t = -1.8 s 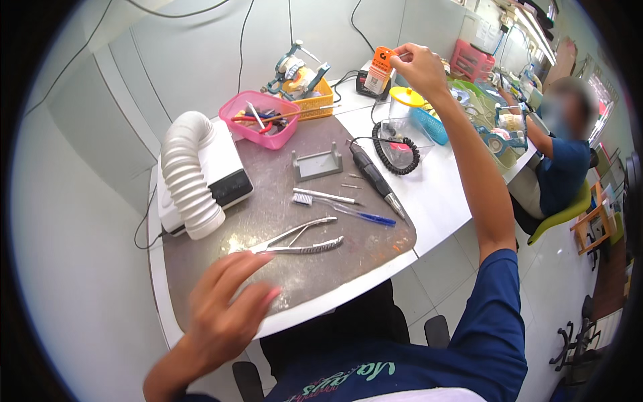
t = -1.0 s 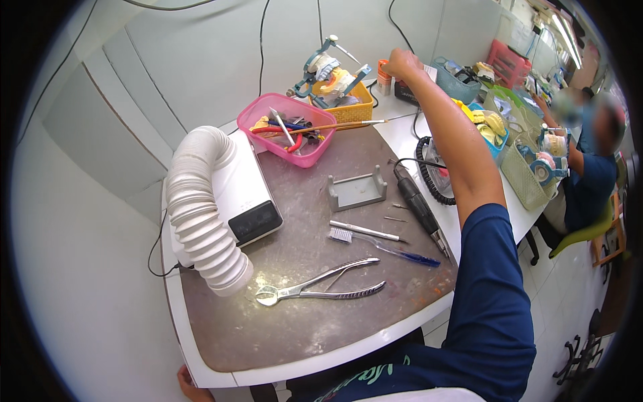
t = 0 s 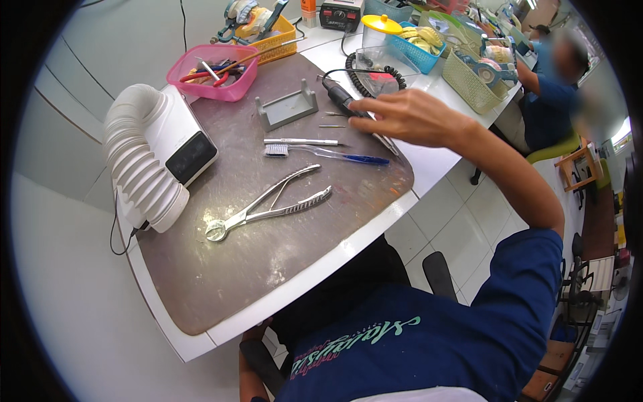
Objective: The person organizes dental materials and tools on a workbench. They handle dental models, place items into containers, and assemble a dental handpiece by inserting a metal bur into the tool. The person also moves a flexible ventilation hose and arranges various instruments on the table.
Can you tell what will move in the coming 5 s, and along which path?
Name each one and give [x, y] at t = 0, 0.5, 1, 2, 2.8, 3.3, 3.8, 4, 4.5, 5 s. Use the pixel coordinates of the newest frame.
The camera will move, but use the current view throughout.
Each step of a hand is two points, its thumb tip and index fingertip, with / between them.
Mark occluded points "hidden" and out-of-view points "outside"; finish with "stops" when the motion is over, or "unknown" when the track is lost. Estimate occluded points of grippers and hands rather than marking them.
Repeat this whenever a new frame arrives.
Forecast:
black dental handpiece with coiled cord: [354, 109] [354, 108] [508, 80] [445, 171] [431, 183] [425, 175] [374, 140] [364, 134] [379, 144] [379, 144]
thin metal bur: hidden hidden hidden [415, 78] [366, 158] [312, 166] [263, 175] [246, 178] [236, 176] [236, 176]
left hand: [271, 319]/[263, 307] [223, 341]/[224, 336] [204, 385]/[180, 396] [452, 201]/[452, 180] [371, 179]/[371, 154] [261, 220]/[267, 203] [244, 211]/[249, 195] [243, 191]/[247, 168] [240, 244]/[244, 235] [236, 247]/[242, 230]
right hand: [380, 124]/[362, 118] [378, 121]/[359, 119] [495, 81]/[514, 59] [456, 171]/[428, 151] [440, 191]/[416, 160] [431, 183]/[408, 155] [374, 147]/[366, 129] [361, 143]/[355, 121] [370, 122]/[366, 106] [226, 45]/[224, 43]

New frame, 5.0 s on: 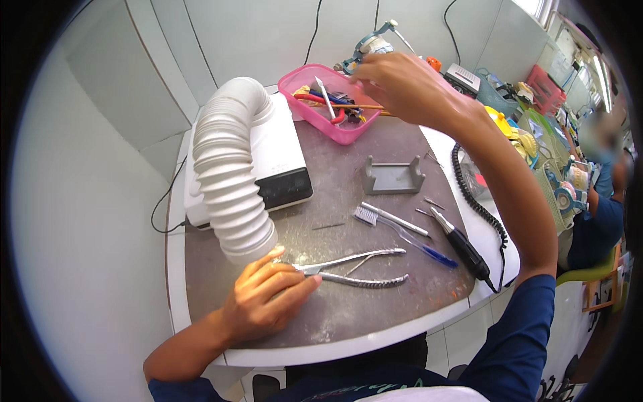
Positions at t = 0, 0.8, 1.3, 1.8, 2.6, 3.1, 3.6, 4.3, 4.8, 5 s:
gray pencil: [325, 97] [325, 97] [325, 97] [335, 69] hidden hidden hidden hidden hidden [376, 120]
left hand: [300, 291]/[317, 281] [294, 298]/[314, 290] [297, 302]/[311, 295] [296, 304]/[309, 294] [293, 301]/[308, 291] [290, 302]/[306, 291] [290, 303]/[305, 291] [293, 300]/[306, 290] [297, 299]/[306, 287] [301, 298]/[313, 287]
right hand: [366, 87]/[364, 82] [329, 89]/[332, 97] [320, 77]/[322, 76] [338, 48]/[344, 52] [337, 96]/[339, 100] [342, 104]/[340, 106] [336, 102]/[335, 104] [335, 107]/[337, 106] [336, 102]/[337, 99] [345, 95]/[348, 92]

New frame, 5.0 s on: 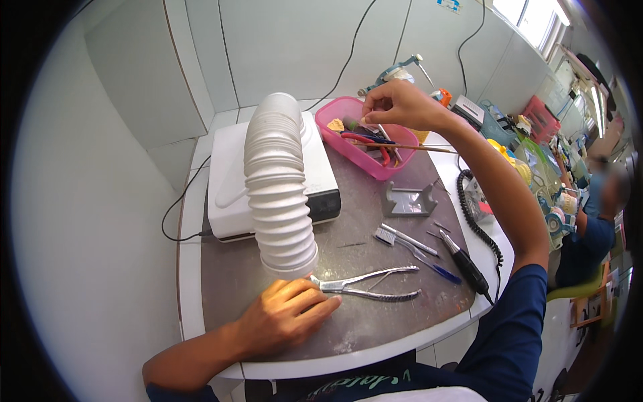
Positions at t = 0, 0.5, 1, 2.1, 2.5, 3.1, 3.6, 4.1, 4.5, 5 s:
small beige tooth model piece: [363, 122] [431, 217] [429, 218] hidden hidden hidden hidden hidden hidden hidden
left hand: [323, 312]/[337, 302] [326, 308]/[339, 300] [325, 302]/[335, 297] [310, 314]/[323, 303] [311, 313]/[325, 302] [311, 315]/[324, 302] [308, 315]/[325, 299] [308, 313]/[326, 298] stops
right hand: [369, 121]/[372, 119] [430, 218]/[425, 215] [430, 216]/[425, 214] [350, 126]/[352, 126] [358, 133]/[359, 135] [352, 132]/[351, 131] [354, 134]/[354, 134] [357, 134]/[355, 135] [363, 121]/[363, 120] [363, 101]/[366, 117]

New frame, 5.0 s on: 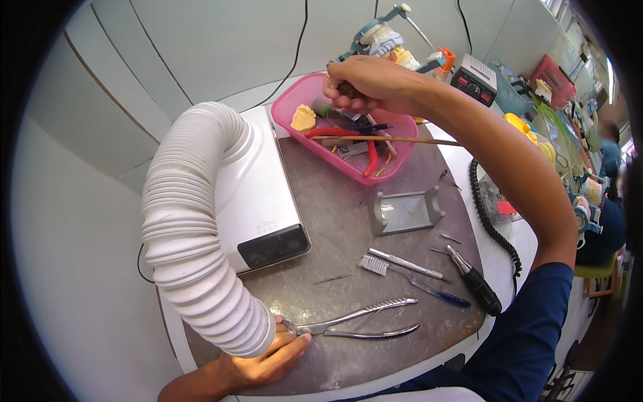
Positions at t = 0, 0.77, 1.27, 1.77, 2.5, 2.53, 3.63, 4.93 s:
pink plastic tool basket: [345, 131] [345, 131] [345, 131] [345, 131] [345, 131] [345, 131] [359, 135] [358, 141]
right hand: [331, 79]/[338, 99] [320, 119]/[320, 106] [318, 115]/[321, 103] [329, 103]/[337, 92] [411, 168]/[430, 156] [409, 168]/[429, 155] [423, 137]/[422, 135] [370, 141]/[368, 140]

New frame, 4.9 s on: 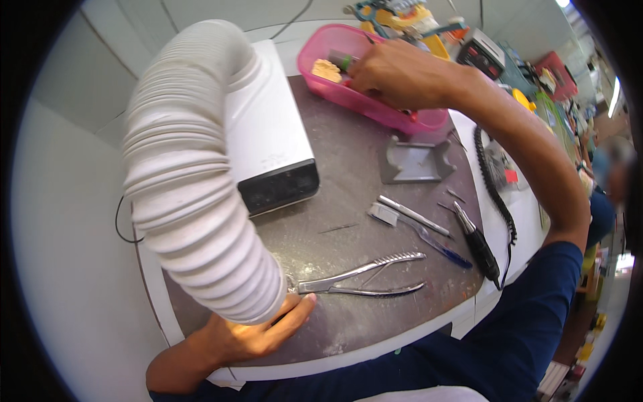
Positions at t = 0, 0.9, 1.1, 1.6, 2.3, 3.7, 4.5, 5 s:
black dental handpiece with coiled cord: [478, 244] [478, 244] [478, 244] [478, 244] [478, 244] [514, 274] [480, 327] [441, 336]
left hand: [294, 314]/[308, 303] [293, 315]/[309, 299] [295, 317]/[310, 299] [295, 313]/[307, 297] [294, 302]/[307, 295] [416, 338]/[435, 326] [465, 349]/[479, 326] [447, 351]/[456, 336]
right hand: [380, 87]/[378, 86] [363, 91]/[369, 87] [362, 90]/[368, 87] [367, 91]/[365, 87] [376, 49]/[389, 51] [519, 253]/[510, 228] [482, 344]/[475, 320] [447, 349]/[442, 331]

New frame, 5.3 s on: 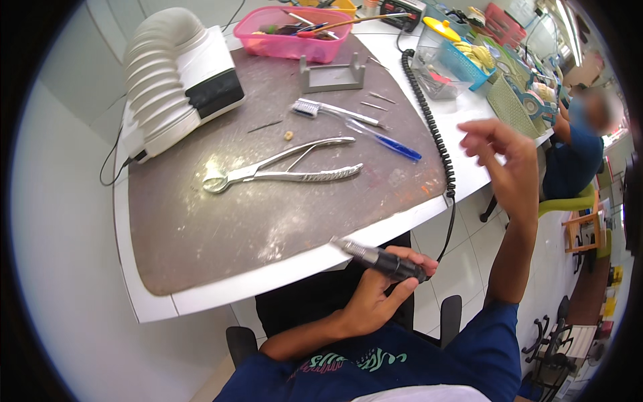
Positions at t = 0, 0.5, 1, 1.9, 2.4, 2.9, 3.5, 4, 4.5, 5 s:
black dental handpiece with coiled cord: [384, 261] [293, 236] [249, 205] [254, 211] [255, 213] [248, 217] [242, 230] [245, 234] [247, 227] [262, 219]
clear plastic box of burs: [440, 72] [445, 77] [472, 112] [465, 122] stops
flat red strip: [439, 77] [439, 77] [439, 77] [456, 106] [465, 98] [474, 89] [454, 93] stops
left hand: [415, 282]/[422, 261] [321, 260]/[321, 222] [260, 226]/[260, 194] [271, 219]/[261, 203] [284, 221]/[265, 208] [276, 231]/[261, 211] [263, 255]/[255, 214] [280, 244]/[264, 223] [284, 244]/[287, 206] [297, 234]/[308, 191]
right hand: [470, 145]/[461, 133] [468, 97]/[468, 89] [488, 138]/[492, 127] [462, 126]/[458, 102] [471, 111]/[471, 101] [476, 104]/[474, 94] [473, 132]/[474, 125] [461, 122]/[463, 120] [460, 124]/[460, 123] [457, 123]/[457, 124]

